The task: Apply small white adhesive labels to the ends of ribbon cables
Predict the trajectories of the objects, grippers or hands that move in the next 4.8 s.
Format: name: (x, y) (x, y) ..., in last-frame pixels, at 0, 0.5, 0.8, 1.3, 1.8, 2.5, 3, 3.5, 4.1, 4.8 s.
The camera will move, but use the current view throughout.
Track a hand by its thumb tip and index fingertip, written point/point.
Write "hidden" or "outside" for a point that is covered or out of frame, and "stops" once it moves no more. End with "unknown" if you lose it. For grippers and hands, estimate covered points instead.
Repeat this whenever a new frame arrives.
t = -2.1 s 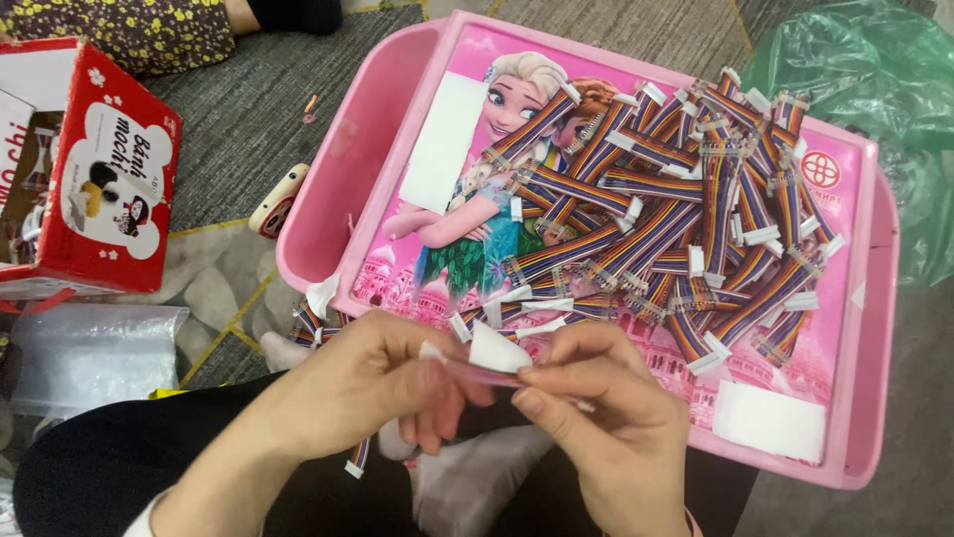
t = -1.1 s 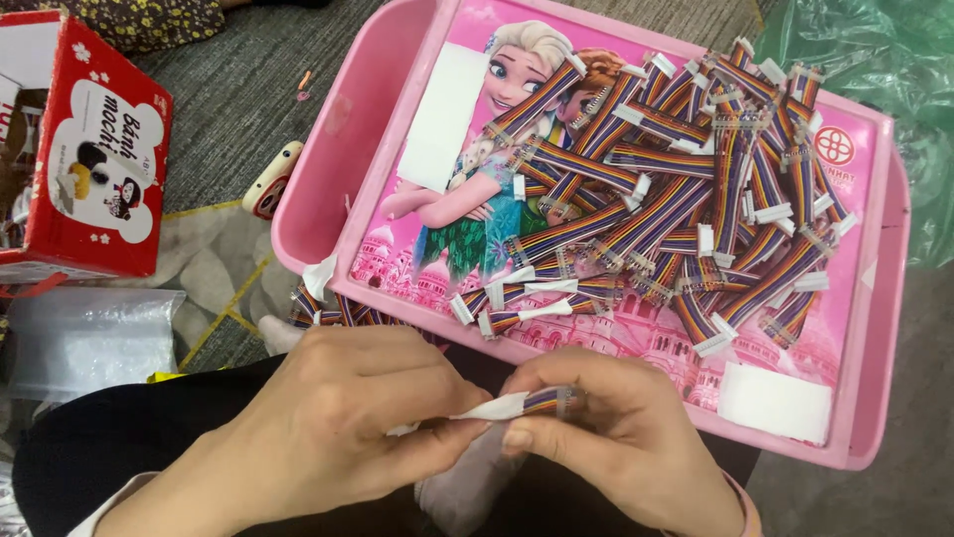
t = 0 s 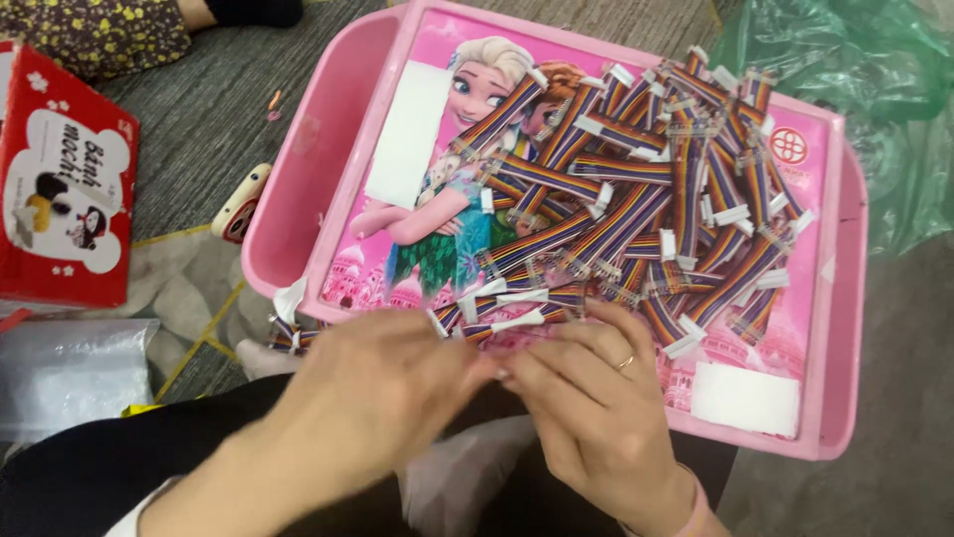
rainbow ribbon cable: (495, 358) (493, 346) (492, 338) (489, 323) stops
rainbow ribbon cable: (614, 224) (634, 201) (630, 288) (504, 365) (481, 359) (481, 372) (490, 366) (530, 343) (497, 348) (501, 325)
left hand: (489, 362)/(465, 365) (586, 248)/(585, 233) (575, 342)/(570, 339) (502, 361)/(526, 313) (468, 335)/(481, 292) (468, 347)/(483, 290) (434, 365)/(447, 346) (375, 181)/(375, 169) (371, 189)/(364, 183) (393, 337)/(383, 333)
right hand: (506, 387)/(495, 366) (530, 367)/(546, 330) (638, 313)/(591, 287) (529, 387)/(488, 414) (500, 393)/(467, 373) (497, 406)/(460, 428) (506, 414)/(479, 410) (542, 377)/(527, 354) (509, 378)/(502, 350) (515, 362)/(506, 341)

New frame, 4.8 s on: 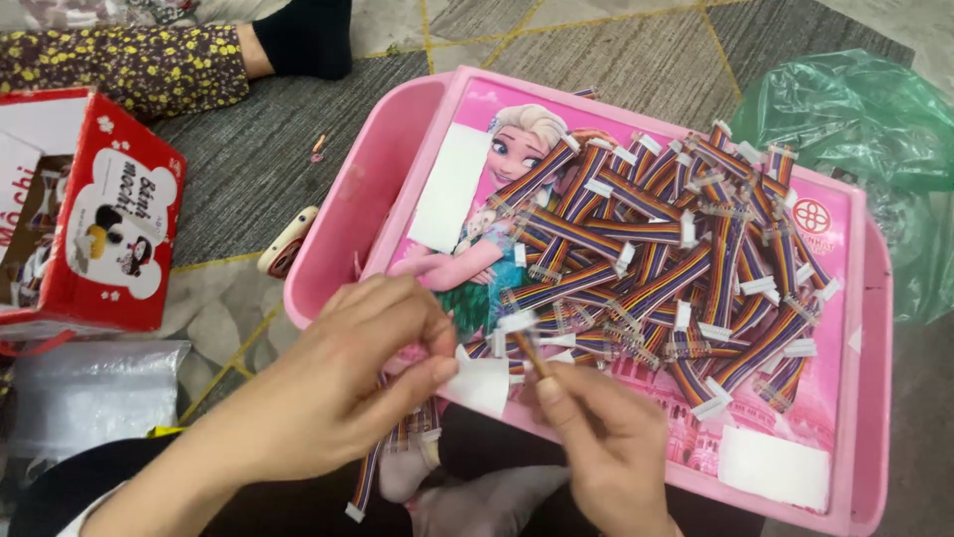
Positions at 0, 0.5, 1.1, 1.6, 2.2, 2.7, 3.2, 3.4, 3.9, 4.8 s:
rainbow ribbon cable: (534, 358) (543, 373) (497, 379) (477, 397) (501, 439) (507, 450) (500, 441) (487, 441) (552, 380) (501, 380)
rainbow ribbon cable: (665, 283) (665, 283) (665, 283) (665, 283) (665, 283) (665, 283) (665, 283) (665, 283) (665, 283) (619, 335)
small white adhesive label: (477, 385) (477, 414) (488, 406) (484, 421) (507, 427) (508, 448) (499, 439) (490, 437) (565, 378) (538, 356)
left hand: (440, 366)/(431, 361) (469, 442)/(472, 340) (498, 407)/(480, 424) (496, 374)/(488, 374) (470, 456)/(479, 450) (479, 487)/(479, 465) (481, 465)/(486, 433) (469, 449)/(476, 434) (533, 389)/(537, 358) (563, 377)/(552, 408)
right hand: (548, 395)/(538, 373) (550, 406)/(512, 409) (513, 428)/(490, 392) (513, 440)/(509, 420) (530, 458)/(540, 445) (535, 458)/(516, 443) (527, 461)/(511, 445) (510, 458)/(503, 438) (593, 417)/(591, 403) (608, 356)/(624, 326)

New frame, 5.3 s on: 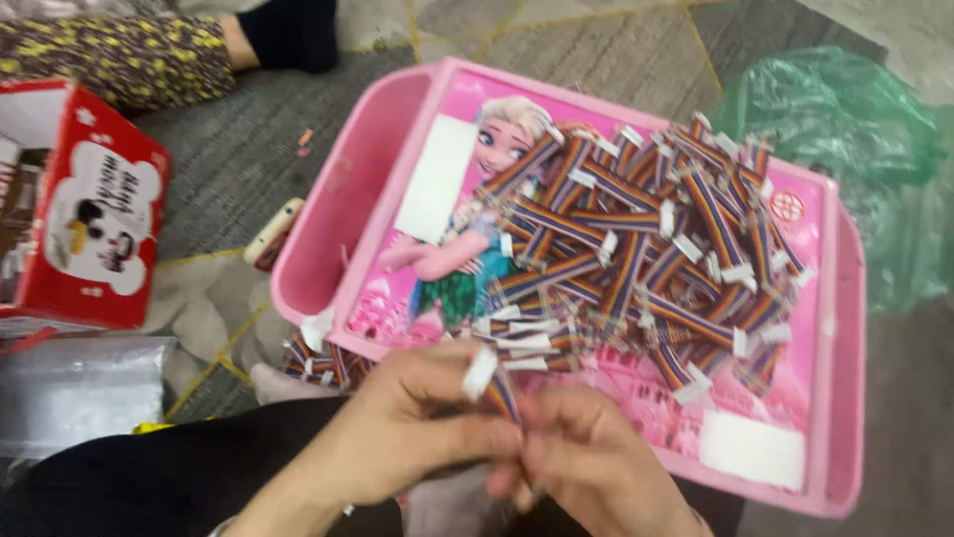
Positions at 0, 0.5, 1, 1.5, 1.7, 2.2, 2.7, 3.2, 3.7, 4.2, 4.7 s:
rainbow ribbon cable: (507, 410) (525, 378) (516, 374) (512, 370) (514, 369) (525, 359) (507, 377) (474, 433) (463, 457) (467, 404) (457, 405)
small white adhesive label: hidden hidden hidden hidden hidden (433, 358) (439, 393) (447, 300) (450, 320) (464, 435) (456, 429)
left hand: (504, 419)/(523, 406) (403, 227)/(407, 213) (407, 206)/(407, 197) (417, 216)/(409, 200) (425, 235)/(413, 224) (423, 390)/(399, 378) (429, 413)/(447, 410) (455, 442)/(460, 311) (452, 478)/(463, 332) (467, 443)/(463, 454) (464, 426)/(457, 452)
right hand: (537, 432)/(527, 429) (538, 414)/(533, 388) (529, 414)/(530, 390) (522, 410)/(524, 385) (522, 407)/(520, 383) (530, 396)/(522, 374) (524, 411)/(502, 386) (501, 428)/(460, 421) (473, 499)/(464, 507) (491, 447)/(485, 409) (483, 444)/(469, 404)

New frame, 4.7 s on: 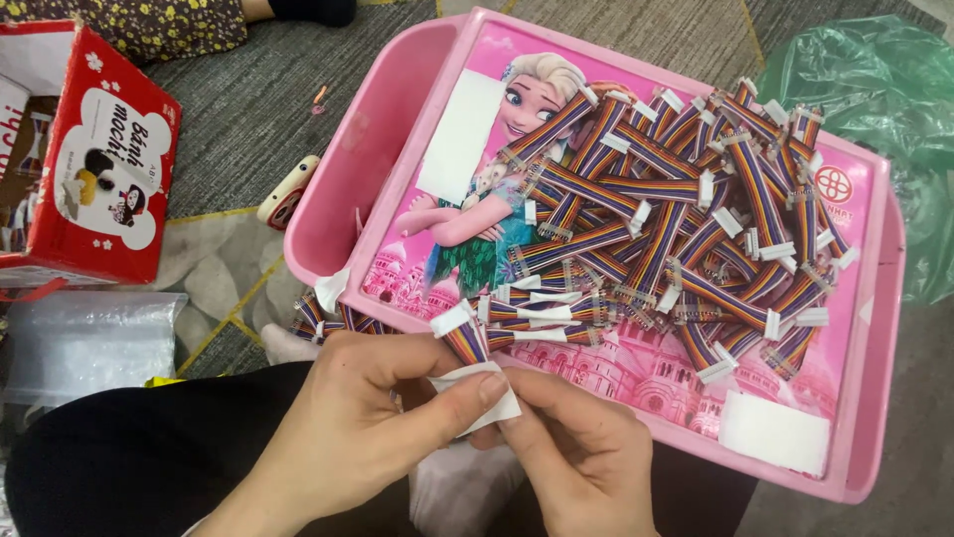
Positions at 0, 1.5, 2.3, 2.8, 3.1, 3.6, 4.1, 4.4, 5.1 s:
rainbow ribbon cable: (480, 373) (519, 412) (494, 415) (566, 335) hidden hidden hidden (535, 338) (535, 338)
rainbow ribbon cable: (657, 248) (657, 248) (657, 248) (657, 248) (657, 248) (688, 274) (529, 367) (498, 396) (539, 358)
small white adhesive label: (477, 398) (514, 416) (492, 418) (559, 335) hidden hidden hidden (533, 339) (533, 339)
left hand: (488, 395)/(478, 422) (489, 467)/(482, 448) (472, 434)/(466, 421) (537, 333)/(535, 313) (626, 314)/(632, 270) (657, 352)/(689, 318) (518, 367)/(534, 282) (497, 412)/(510, 402) (430, 158)/(428, 154)
right hand: (504, 414)/(490, 372) (519, 434)/(500, 418) (506, 440)/(503, 416) (644, 372)/(651, 345) (704, 341)/(719, 317) (677, 313)/(644, 277) (555, 395)/(524, 408) (530, 442)/(509, 441) (560, 390)/(550, 367)

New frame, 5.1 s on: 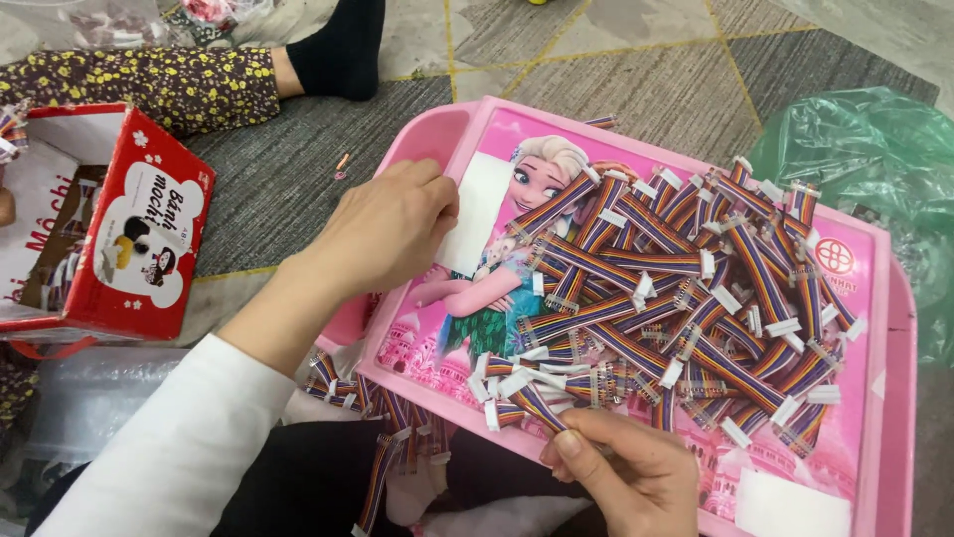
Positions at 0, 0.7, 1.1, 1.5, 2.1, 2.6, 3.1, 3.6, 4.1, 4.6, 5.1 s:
rainbow ribbon cable: (546, 415) (530, 399) (567, 388) (564, 381) (500, 393) (513, 411) (497, 461) (477, 478) (479, 472) (547, 388) hidden
rainbow ribbon cable: (584, 318) (584, 318) (584, 318) (584, 318) (584, 318) (584, 318) (584, 318) (584, 318) (584, 318) (584, 318) (626, 278)
small white adhesive label: hidden hidden (466, 404) (500, 414) (494, 420) (503, 407) (501, 455) (476, 476) (474, 472) (549, 388) hidden
left hand: (442, 220)/(441, 217) (449, 259)/(443, 253) (446, 406)/(434, 395) (478, 449)/(488, 380) (507, 421)/(482, 445) (477, 365)/(480, 373) (482, 488)/(465, 479) (467, 498)/(454, 490) (463, 484)/(464, 467) (508, 353)/(508, 334) (619, 293)/(596, 287)
right hand: (566, 448)/(556, 424) (553, 432)/(541, 411) (575, 425)/(559, 397) (574, 421)/(538, 407) (532, 447)/(515, 401) (529, 457)/(534, 435) (521, 478)/(537, 458) (508, 499)/(500, 467) (499, 481)/(497, 455) (607, 419)/(612, 410) (620, 409)/(625, 394)

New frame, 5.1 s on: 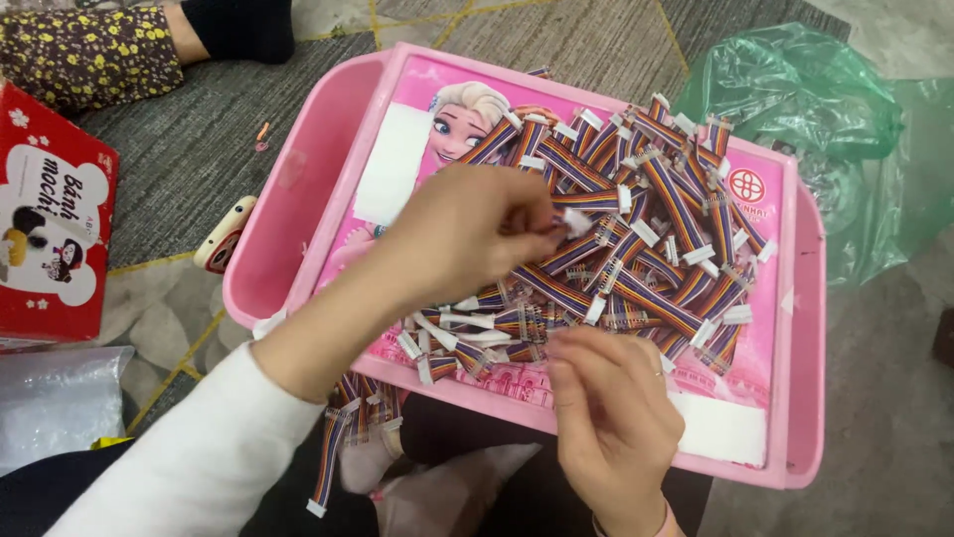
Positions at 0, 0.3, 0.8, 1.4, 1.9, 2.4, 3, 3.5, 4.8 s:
rainbow ribbon cable: (549, 236) (563, 287) (454, 359) (499, 333) (498, 333) (493, 327) (457, 353) (436, 340) (445, 391)
small white adhesive label: hidden hidden hidden hidden hidden hidden (405, 365) (436, 368) (454, 393)
left hand: (546, 252)/(524, 249) (563, 289)/(567, 252) (442, 360)/(434, 350) (364, 187)/(364, 179) (367, 191)/(361, 182) (374, 209)/(364, 204) (411, 379)/(398, 303) (449, 376)/(437, 387) (427, 417)/(405, 415)
right hand: (551, 367)/(554, 352) (585, 319)/(595, 281) (489, 402)/(470, 411) (512, 364)/(510, 341) (514, 364)/(510, 341) (509, 357)/(506, 333) (486, 374)/(458, 364) (481, 374)/(470, 340) (476, 407)/(482, 371)

